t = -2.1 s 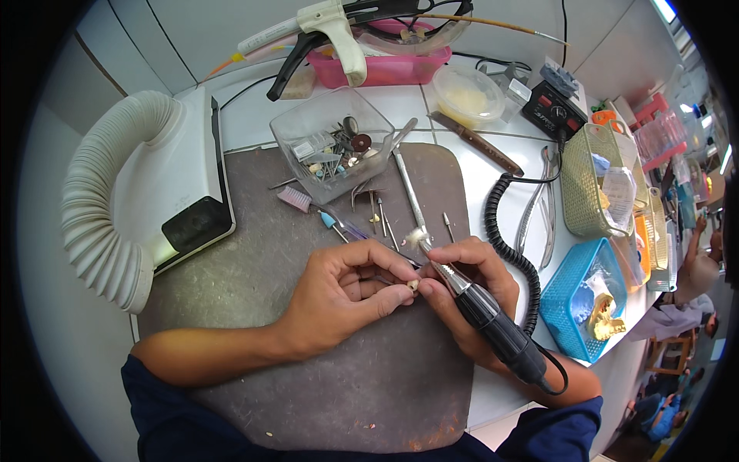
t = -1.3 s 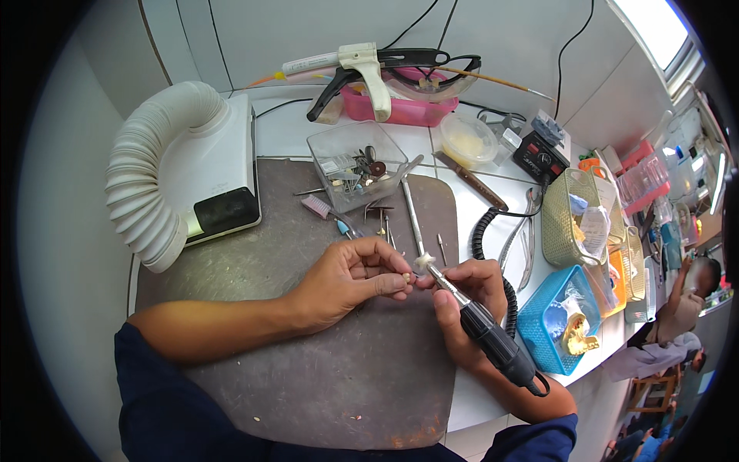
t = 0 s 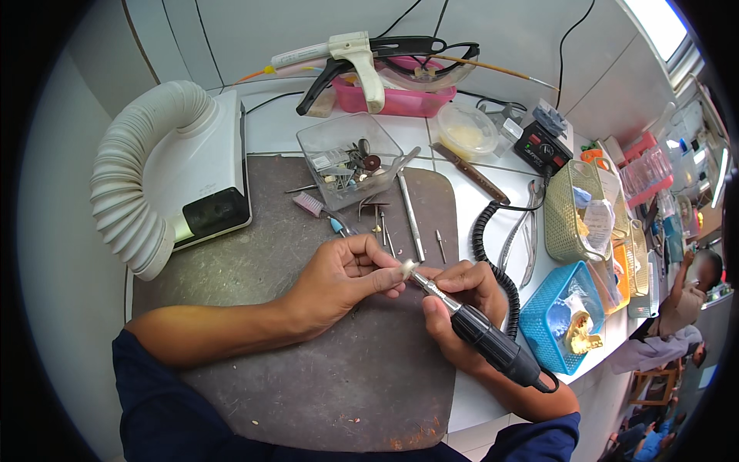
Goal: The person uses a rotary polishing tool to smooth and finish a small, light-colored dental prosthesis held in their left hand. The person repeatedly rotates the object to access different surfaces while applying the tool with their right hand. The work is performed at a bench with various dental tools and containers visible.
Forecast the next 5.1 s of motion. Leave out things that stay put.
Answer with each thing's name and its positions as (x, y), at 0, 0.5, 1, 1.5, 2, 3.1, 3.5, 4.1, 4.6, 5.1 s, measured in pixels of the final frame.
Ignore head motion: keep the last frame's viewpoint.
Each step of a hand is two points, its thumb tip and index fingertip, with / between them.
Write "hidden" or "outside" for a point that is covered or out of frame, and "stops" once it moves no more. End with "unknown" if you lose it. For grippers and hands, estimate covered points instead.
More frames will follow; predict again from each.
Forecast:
black and silver rotary polishing handpiece: (472, 325) (473, 319) (476, 316) (475, 316) (473, 318) (470, 318) (469, 320) (467, 319) (468, 319) (479, 306)
left hand: (399, 274)/(393, 269) (400, 275)/(395, 272) (400, 274)/(393, 271) (399, 272)/(393, 267) (395, 266)/(395, 257) (398, 270)/(386, 255) (398, 270)/(386, 255) (398, 268)/(386, 253) (398, 270)/(385, 255) (399, 281)/(400, 269)
right hand: (424, 302)/(445, 283) (425, 295)/(445, 280) (431, 292)/(448, 278) (431, 294)/(448, 277) (425, 292)/(447, 275) (423, 294)/(443, 277) (421, 296)/(441, 279) (420, 293)/(443, 277) (423, 293)/(444, 277) (434, 280)/(440, 260)

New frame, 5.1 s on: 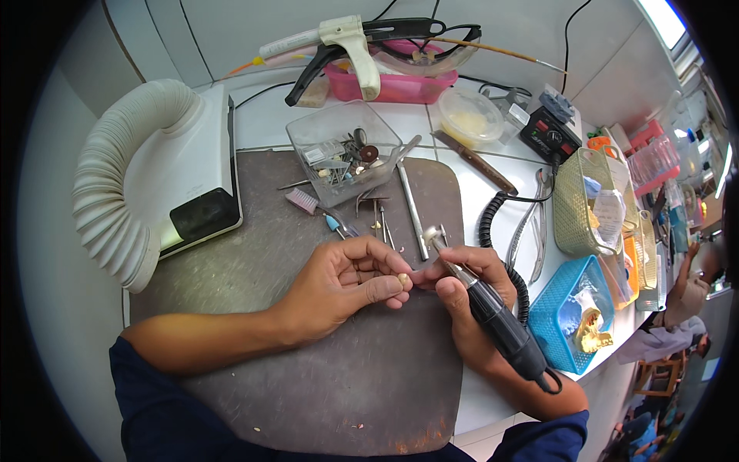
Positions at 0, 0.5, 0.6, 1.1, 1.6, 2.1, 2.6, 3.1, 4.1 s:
black and silver rotary polishing handpiece: (487, 308) (475, 313) (471, 314) (466, 324) (469, 312) (471, 323) (460, 332) (463, 322) (483, 313)
small ivory dental prosthesis: (405, 281) (403, 289) (403, 290) (409, 290) (414, 288) (419, 287) (407, 308) (402, 297) (400, 294)
left hand: (401, 282)/(402, 270) (396, 287)/(404, 283) (395, 287)/(404, 285) (397, 286)/(401, 284) outside (410, 299)/(413, 283) (397, 312)/(401, 306) (393, 292)/(398, 289) (392, 296)/(392, 284)
right hand: (438, 281)/(444, 259) (415, 298)/(426, 268) (412, 299)/(421, 273) (411, 299)/(412, 280) (417, 283)/(421, 269) (413, 294)/(427, 283) (396, 320)/(410, 299) (403, 306)/(412, 287) (423, 293)/(429, 287)

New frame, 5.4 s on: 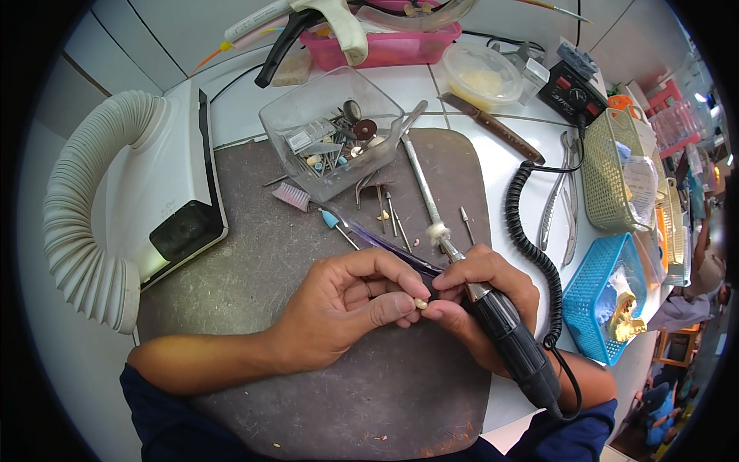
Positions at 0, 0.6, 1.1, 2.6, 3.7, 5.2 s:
black and silver rotary polishing handpiece: (500, 316) (498, 316) (496, 314) (503, 310) (493, 311) (514, 344)
small ivory dental prosthesis: (420, 304) (421, 303) (419, 303) (407, 273) (420, 288) (414, 272)
left hand: (411, 302)/(417, 293) (410, 305)/(419, 295) (411, 308)/(417, 293) (398, 280)/(403, 261) (412, 295)/(405, 281) (403, 276)/(415, 265)
right hand: (426, 312)/(438, 284) (426, 310)/(438, 283) (428, 303)/(438, 281) (439, 286)/(445, 268) (419, 297)/(432, 268) (456, 313)/(462, 278)

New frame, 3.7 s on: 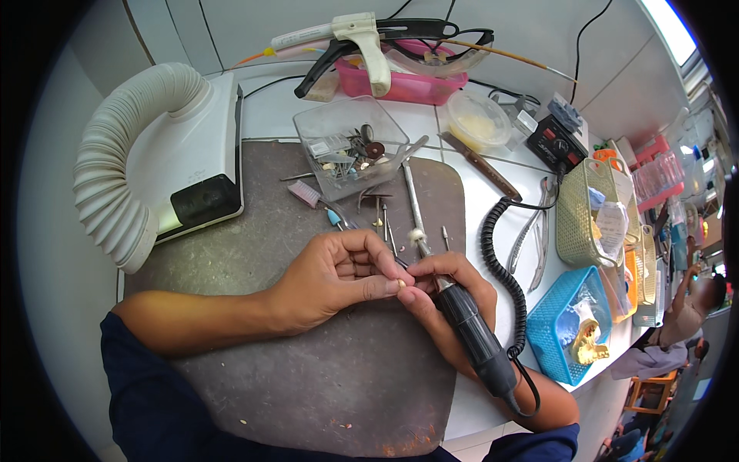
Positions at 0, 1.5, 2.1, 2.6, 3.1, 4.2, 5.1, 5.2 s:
black and silver rotary polishing handpiece: (462, 312) (479, 338) (474, 335) (472, 335) (471, 331) stops
small ivory dental prosthesis: (402, 284) (399, 270) (398, 271) (403, 269) stops
left hand: (395, 287)/(390, 275) (390, 270)/(400, 264) (388, 270)/(398, 262) (395, 268)/(395, 263) stops
right hand: (400, 293)/(414, 269) (430, 307)/(438, 276) (421, 305)/(451, 280) stops

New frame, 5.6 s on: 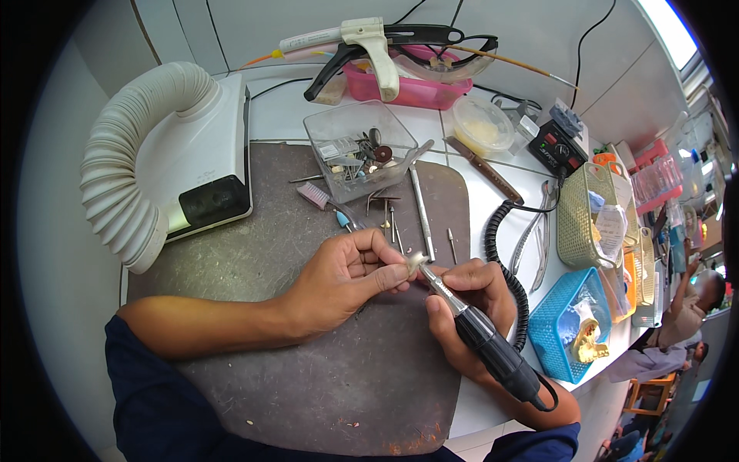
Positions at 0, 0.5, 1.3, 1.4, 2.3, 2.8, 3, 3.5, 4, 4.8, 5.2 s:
black and silver rotary polishing handpiece: (475, 328) (474, 327) (475, 329) (474, 324) (483, 333) (470, 356) (466, 356) (466, 356) (484, 331) (477, 343) (483, 333)
right hand: (425, 303)/(451, 281) (425, 304)/(451, 282) (425, 301)/(450, 282) (425, 300)/(450, 281) (433, 308)/(460, 288) (413, 331)/(441, 308) (411, 331)/(439, 310) (412, 330)/(439, 309) (432, 310)/(460, 285) (426, 321)/(451, 299) (432, 309)/(459, 286)

